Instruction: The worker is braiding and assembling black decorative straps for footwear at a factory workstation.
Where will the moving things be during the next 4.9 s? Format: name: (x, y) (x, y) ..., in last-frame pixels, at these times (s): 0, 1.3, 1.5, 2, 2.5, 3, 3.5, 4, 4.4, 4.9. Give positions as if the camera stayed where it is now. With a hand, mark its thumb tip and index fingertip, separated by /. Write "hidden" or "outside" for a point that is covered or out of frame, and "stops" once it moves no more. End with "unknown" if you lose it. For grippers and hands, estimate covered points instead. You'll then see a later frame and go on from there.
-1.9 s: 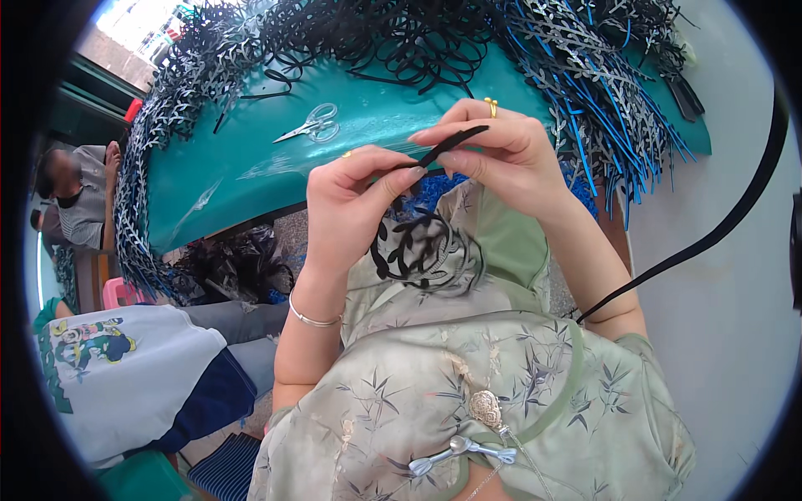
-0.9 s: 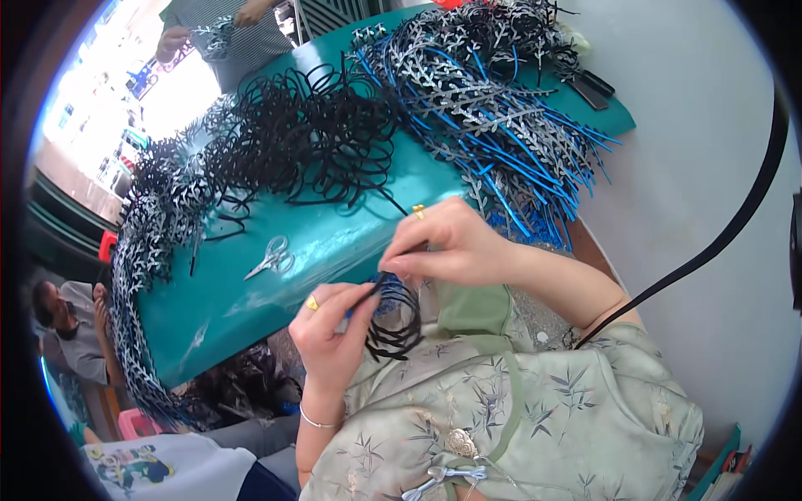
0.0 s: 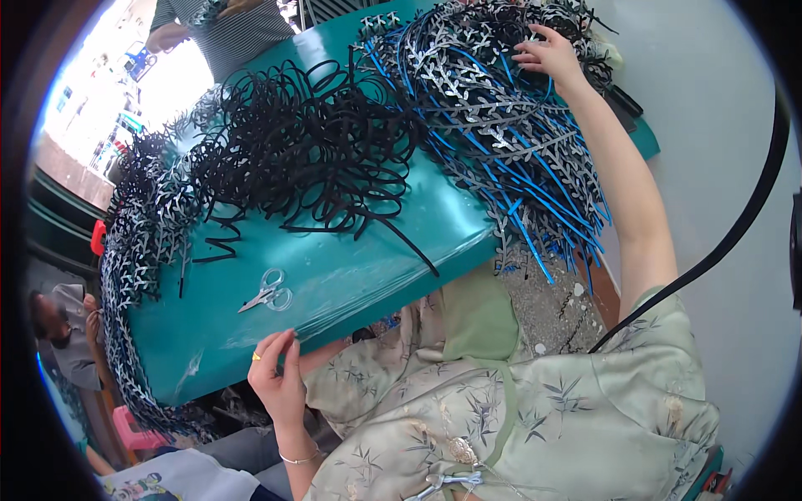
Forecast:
long black and silver leaf strap: hidden hidden hidden (555, 19) (675, 154) (482, 333) (477, 313) (414, 319) (418, 323) (432, 368)
blue backing strip: hidden hidden hidden hidden (567, 171) (423, 227) (409, 275) (396, 320) (403, 325) (414, 361)
left hand: (295, 345)/(290, 334) (296, 351)/(292, 339) (296, 350)/(292, 339) (298, 349)/(294, 339) (400, 320)/(424, 305) (440, 308)/(457, 297) (475, 347)/(472, 324) (346, 338)/(355, 325) (347, 344)/(360, 336) (386, 346)/(383, 335)
right hand: (524, 43)/(529, 27) (458, 82)/(464, 66) (458, 116)/(456, 81) outside unknown

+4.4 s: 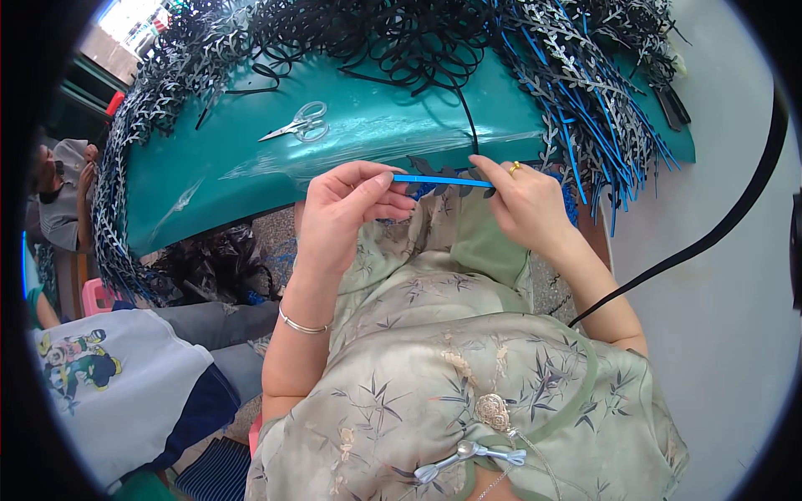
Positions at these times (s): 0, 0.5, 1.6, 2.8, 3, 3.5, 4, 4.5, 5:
long black and silver leaf strap: (457, 183) (467, 223) (468, 216) (420, 221) (431, 223) (437, 214) (435, 219) (433, 224) (426, 216)
blue backing strip: (441, 180) (450, 211) (447, 202) (422, 212) (430, 217) (436, 213) (436, 217) (434, 222) (426, 211)
left hand: (383, 173)/(396, 173) (430, 178)/(427, 171) (400, 177)/(413, 181) (388, 216)/(398, 220) (416, 222)/(423, 224) (425, 208)/(430, 212) (423, 214)/(426, 218) (422, 219)/(424, 223) (416, 214)/(421, 220)
right hand: (493, 194)/(480, 160) (430, 171)/(431, 180) (516, 204)/(509, 183) (454, 203)/(455, 193) (448, 217)/(451, 210) (449, 209)/(446, 202) (446, 210)/(443, 206) (445, 218)/(441, 211) (442, 217)/(443, 209)

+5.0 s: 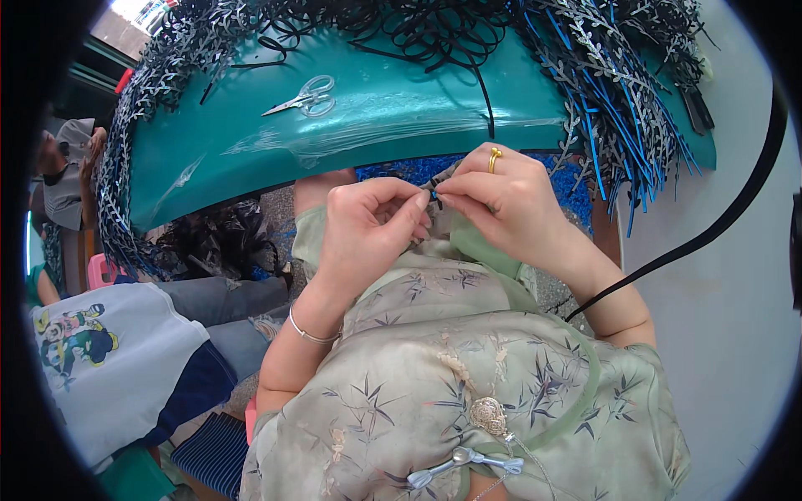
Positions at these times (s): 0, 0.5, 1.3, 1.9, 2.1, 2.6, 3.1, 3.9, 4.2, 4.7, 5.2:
long black and silver leaf strap: (434, 200) (433, 200) (440, 207) (446, 206) (441, 224) (420, 220) (435, 166) (360, 197) (387, 200) (404, 207) (393, 207)
blue backing strip: (434, 195) (438, 197) (445, 200) (521, 189) (514, 211) (472, 217) (488, 196) (430, 207) (460, 192) (532, 210) (474, 158)
left hand: (423, 197)/(427, 204) (427, 200)/(429, 203) (423, 208)/(429, 211) (333, 213)/(342, 216) (319, 220)/(329, 227) (314, 207)/(328, 209) (303, 149)/(332, 142) (283, 180)/(292, 168) (263, 188)/(267, 177) (255, 183)/(261, 174) (246, 202)/(251, 191)
right hand: (451, 203)/(452, 194) (450, 211)/(460, 208) (456, 200)/(453, 200) (571, 175)/(563, 177) (578, 186)/(571, 181) (474, 229)/(480, 215) (482, 202)/(491, 194) (446, 205)/(443, 194) (507, 185)/(512, 178) (554, 216)/(556, 212) (463, 176)/(470, 156)

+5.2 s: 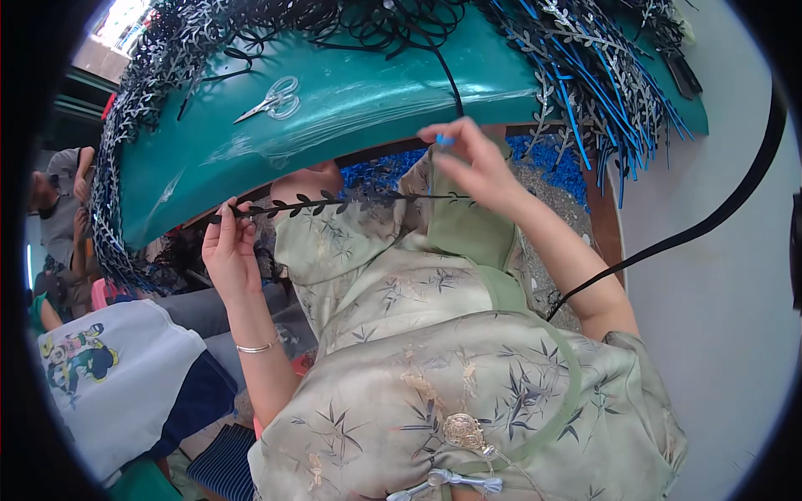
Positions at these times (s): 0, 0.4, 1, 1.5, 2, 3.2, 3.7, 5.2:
long black and silver leaf strap: (370, 199) (392, 162) (372, 191) (374, 176) (367, 201) (365, 212) (374, 200) (342, 219)
blue backing strip: (444, 140) (511, 159) (446, 200) (469, 164) (443, 189) (441, 194) (494, 175) (411, 230)
left hand: (223, 209)/(228, 198) (235, 187)/(242, 175) (203, 198)/(209, 188) (202, 209)/(208, 197) (203, 214)/(209, 202) (200, 233)/(207, 223) (208, 237)/(214, 230) (140, 231)/(146, 219)
right hand: (434, 159)/(440, 139) (535, 171)/(534, 161) (461, 213)/(461, 199) (482, 167)/(483, 157) (445, 198)/(448, 192) (448, 192)/(440, 186) (547, 164)/(541, 156) (422, 226)/(409, 212)

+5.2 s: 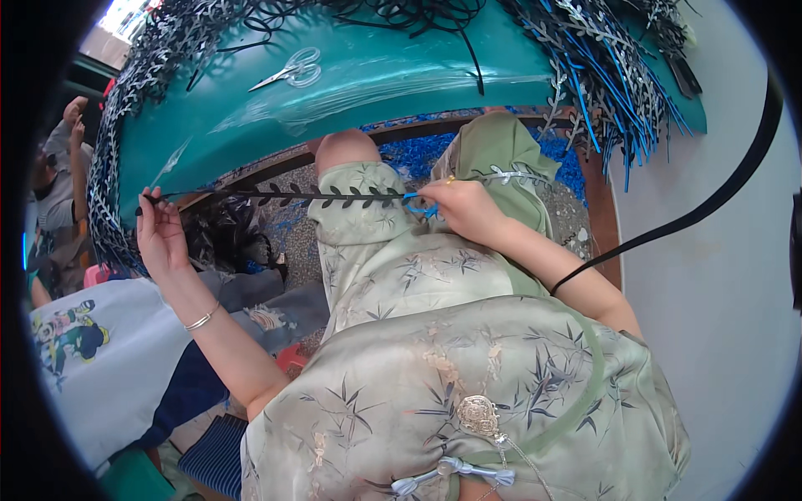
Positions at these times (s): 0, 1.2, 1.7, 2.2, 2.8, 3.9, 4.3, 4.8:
long black and silver leaf strap: (351, 197) (362, 193) (362, 192) (368, 198) (390, 197) (383, 222) (366, 199) (357, 223)
blue backing strip: (424, 207) (468, 118) (492, 120) (476, 171) (570, 197) (496, 224) (511, 151) (535, 184)
left hand: (140, 202)/(147, 191) (170, 249)/(175, 239) (169, 244)/(174, 235) (168, 244)/(174, 233) (142, 198)/(148, 185) (135, 244)/(141, 232) (141, 250)/(146, 239) (168, 229)/(169, 220)
right hand: (434, 203)/(422, 189) (520, 101)/(491, 93) (490, 145)/(474, 115) (502, 180)/(497, 163) (586, 218)/(593, 202) (536, 243)/(540, 227) (551, 129)/(545, 142) (546, 170)/(547, 168)

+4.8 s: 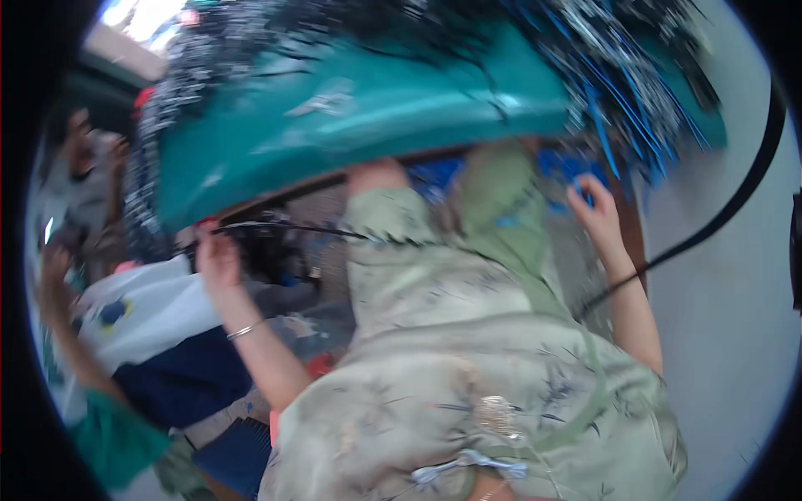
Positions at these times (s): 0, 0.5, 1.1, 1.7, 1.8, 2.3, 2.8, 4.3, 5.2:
long black and silver leaf strap: (388, 239) (346, 190) (394, 173) (424, 188) (424, 189) (419, 185) (421, 197) (415, 199) (393, 187)
blue backing strip: (558, 207) (509, 204) (445, 202) (467, 204) (466, 200) (452, 201) (431, 207) (408, 179) (416, 172)
left hand: (205, 233)/(206, 225) (184, 243)/(189, 237) (333, 217)/(330, 184) (413, 204)/(432, 184) (404, 215)/(431, 186) (406, 213)/(424, 187) (402, 215)/(422, 190) (408, 210)/(406, 204) (420, 205)/(409, 181)
right hand: (568, 193)/(570, 191) (494, 166)/(501, 164) (448, 200)/(447, 197) (496, 209)/(504, 202) (482, 218)/(491, 211) (456, 213)/(457, 191) (439, 201)/(441, 198) (407, 179)/(403, 176) (419, 186)/(415, 168)

